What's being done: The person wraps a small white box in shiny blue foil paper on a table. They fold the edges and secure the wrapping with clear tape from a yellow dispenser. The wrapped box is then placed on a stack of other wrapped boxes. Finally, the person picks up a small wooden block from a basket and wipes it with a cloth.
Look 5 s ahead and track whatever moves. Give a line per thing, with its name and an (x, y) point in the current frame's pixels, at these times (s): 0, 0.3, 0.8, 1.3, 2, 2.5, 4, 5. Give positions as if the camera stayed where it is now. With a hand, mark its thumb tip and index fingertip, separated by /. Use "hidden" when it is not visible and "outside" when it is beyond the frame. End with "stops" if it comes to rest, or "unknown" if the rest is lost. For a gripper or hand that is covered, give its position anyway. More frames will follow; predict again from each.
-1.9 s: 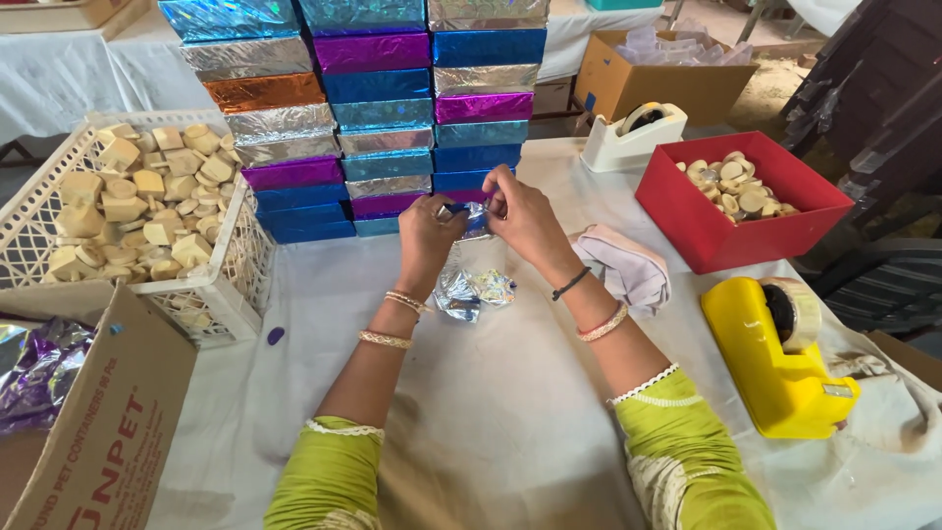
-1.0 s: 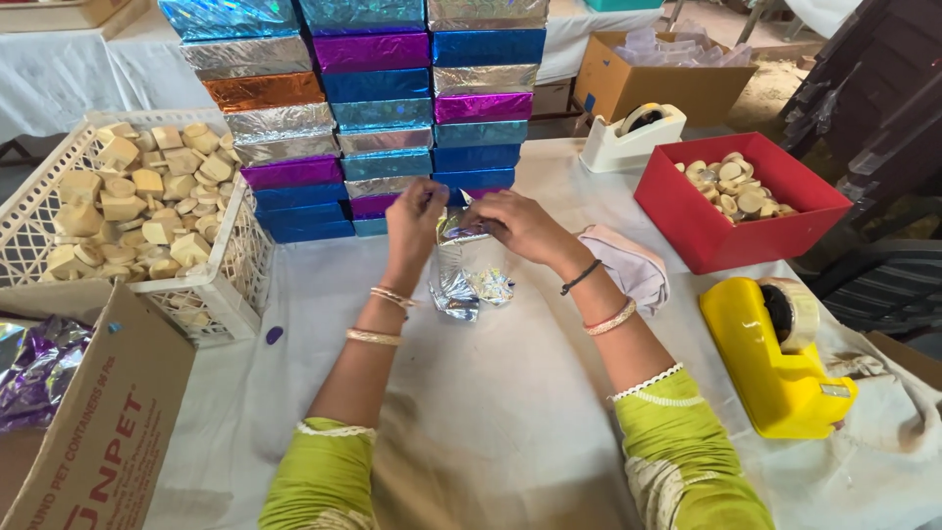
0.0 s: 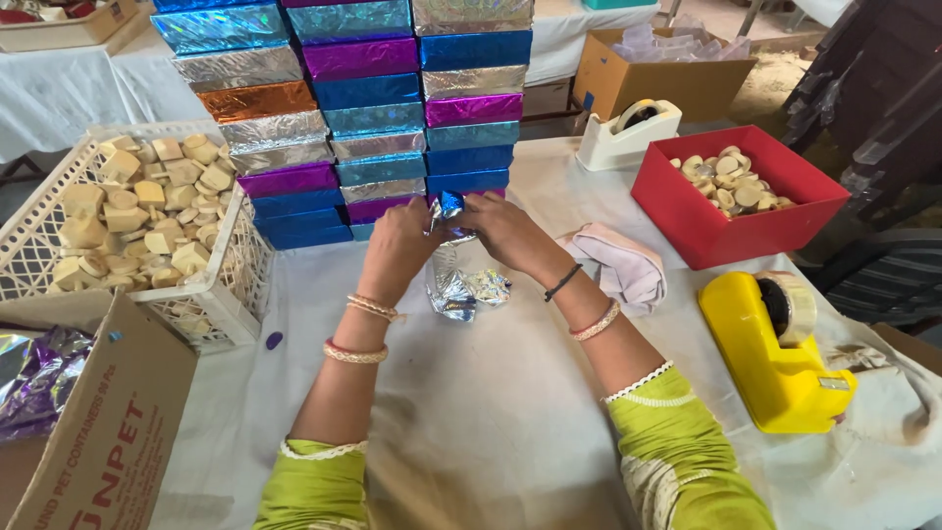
left hand: (448, 225)/(424, 223) (436, 226)/(436, 221) (425, 209)/(427, 189) (435, 226)/(408, 217) (436, 224)/(426, 205) (439, 221)/(441, 203) (442, 216)/(429, 187) (449, 220)/(435, 170)
right hand: (475, 227)/(443, 227) (470, 226)/(459, 222) (467, 226)/(443, 230) (473, 231)/(442, 227) (470, 228)/(441, 225) (472, 223)/(450, 216) (480, 204)/(473, 185) (462, 208)/(444, 192)

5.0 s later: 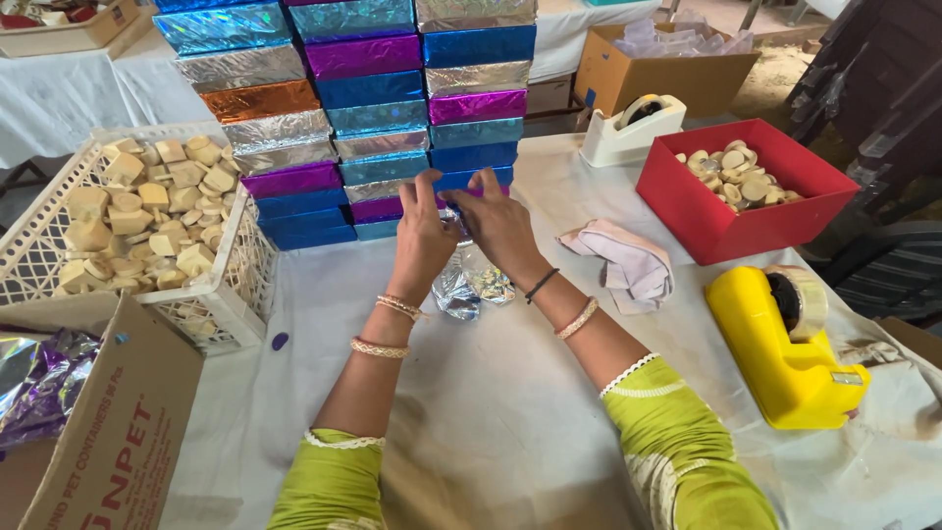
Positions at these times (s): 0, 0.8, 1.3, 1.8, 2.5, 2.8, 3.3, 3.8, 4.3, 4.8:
left hand: (450, 222)/(436, 171) (449, 215)/(439, 192) (448, 219)/(436, 189) (449, 221)/(432, 186) (451, 227)/(472, 210) (451, 231)/(475, 220) (451, 221)/(470, 204) (437, 211)/(426, 182) stops
right hand: (463, 210)/(445, 193) (450, 204)/(462, 206) (449, 209)/(460, 210) (490, 183)/(492, 176) (481, 214)/(485, 194) (493, 202)/(489, 187) (479, 216)/(487, 194) (471, 218)/(469, 185) (467, 228)/(467, 195) (464, 229)/(467, 197)

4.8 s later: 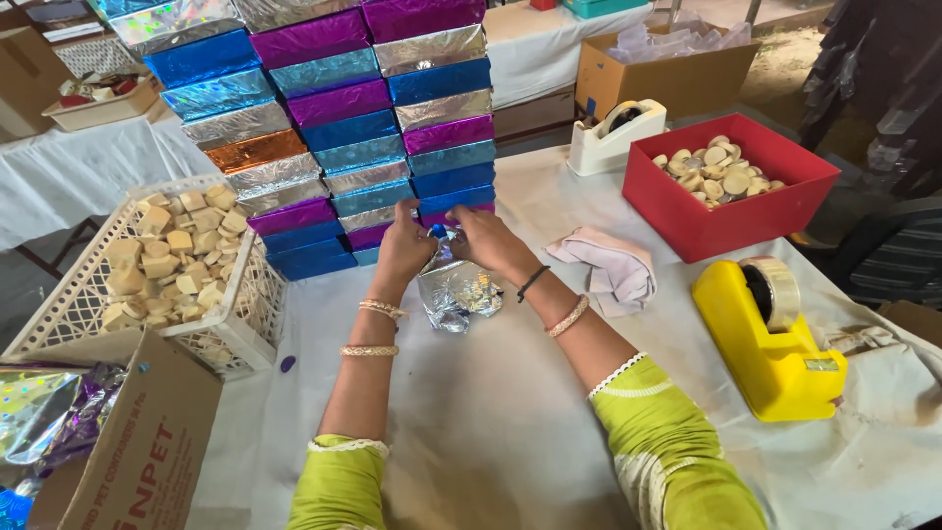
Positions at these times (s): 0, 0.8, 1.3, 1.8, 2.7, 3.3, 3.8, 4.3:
left hand: (431, 241)/(414, 203) (425, 238)/(415, 201) (422, 228)/(412, 206) (423, 234)/(414, 210) (429, 227)/(427, 225) (431, 236)/(433, 231) (430, 242)/(435, 237) (429, 244)/(434, 245)
right hand: (451, 248)/(452, 218) (451, 242)/(449, 221) (450, 228)/(451, 212) (449, 227)/(449, 213) (454, 221)/(449, 220) (453, 232)/(456, 227) (460, 239)/(450, 233) (458, 244)/(453, 236)

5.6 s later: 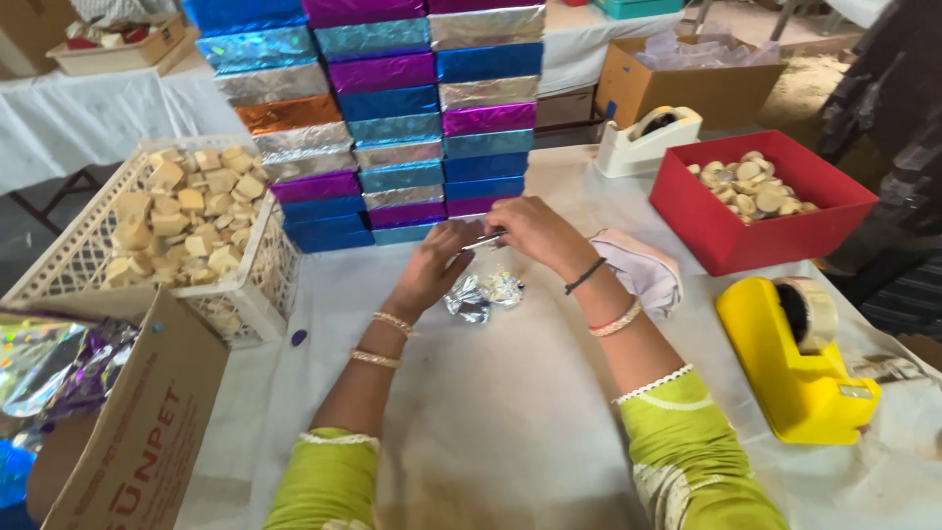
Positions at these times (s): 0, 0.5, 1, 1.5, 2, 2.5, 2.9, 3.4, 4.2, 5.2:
small box wrapped in silver and blue foil: (481, 271) (515, 280) (512, 283) (490, 278) (494, 279) (493, 279) (494, 278) (494, 277) (489, 280) (489, 286)
left hand: (470, 257)/(478, 234) (516, 263)/(525, 241) (506, 268)/(516, 251) (482, 265)/(492, 249) (480, 267)/(492, 250) (481, 267)/(492, 251) (480, 265)/(491, 251) (479, 265)/(490, 250) (476, 269)/(484, 252) (480, 271)/(484, 258)
right hand: (498, 244)/(495, 232) (549, 250)/(543, 238) (716, 299)/(714, 294) (910, 400)/(924, 390) (876, 379)/(890, 382) (911, 383)/(907, 377) (911, 395)/(932, 385) (913, 412)/outside (892, 431)/(937, 447) (892, 433)/(929, 458)

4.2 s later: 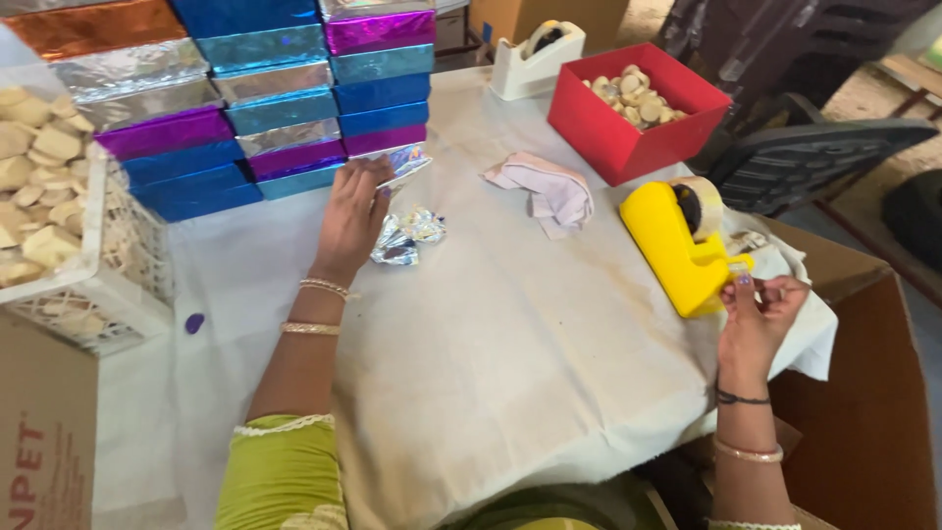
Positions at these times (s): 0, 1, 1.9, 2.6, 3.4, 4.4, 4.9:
piece of clear tape: (732, 271) (741, 273) (423, 159) (404, 164) hidden hidden hidden
right hand: (743, 277)/(771, 281) (742, 279)/(766, 291) (413, 162)/(423, 143) (409, 169)/(405, 155) (425, 142)/(423, 135) (401, 170)/(398, 149) (414, 164)/(403, 163)

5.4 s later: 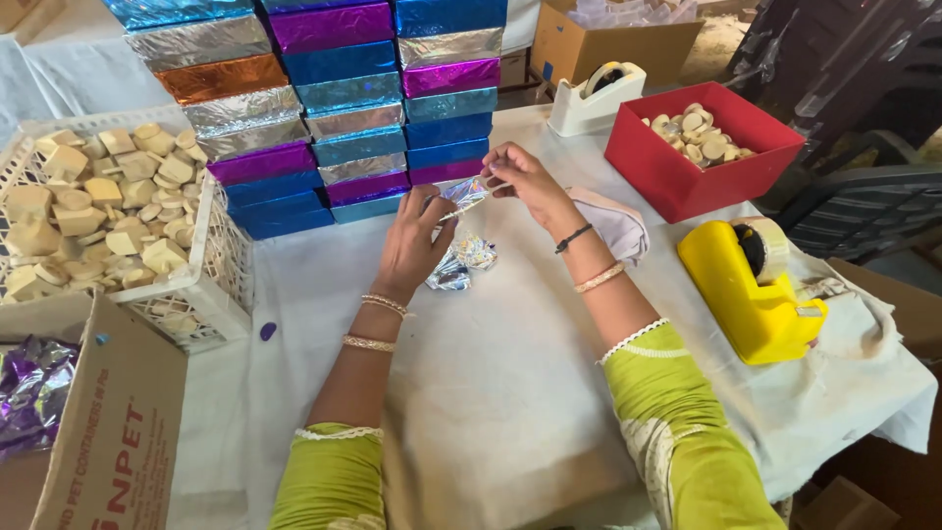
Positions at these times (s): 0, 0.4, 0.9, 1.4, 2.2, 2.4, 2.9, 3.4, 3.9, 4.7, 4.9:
small box wrapped in silver and blue foil: (462, 234) (432, 209) (427, 184) (455, 186) (453, 227) (456, 227) (460, 223) (451, 228) (449, 229) (441, 230) (441, 230)
left hand: (453, 222)/(451, 209) (388, 197)/(373, 186) (392, 208)/(353, 193) (394, 217)/(380, 181) (434, 231)/(424, 198) (455, 243)/(439, 228) (442, 234)/(443, 223) (441, 212)/(441, 197) (433, 211)/(437, 195) (417, 191)/(396, 158) (436, 211)/(410, 157)
right hand: (494, 166)/(488, 165) (501, 196)/(490, 188) (448, 201)/(447, 182) (484, 193)/(485, 161) (462, 211)/(464, 175) (458, 213)/(460, 183) (457, 214)/(458, 187) (451, 215)/(455, 188) (438, 224)/(450, 193) (439, 207)/(451, 188) (443, 205)/(450, 184)

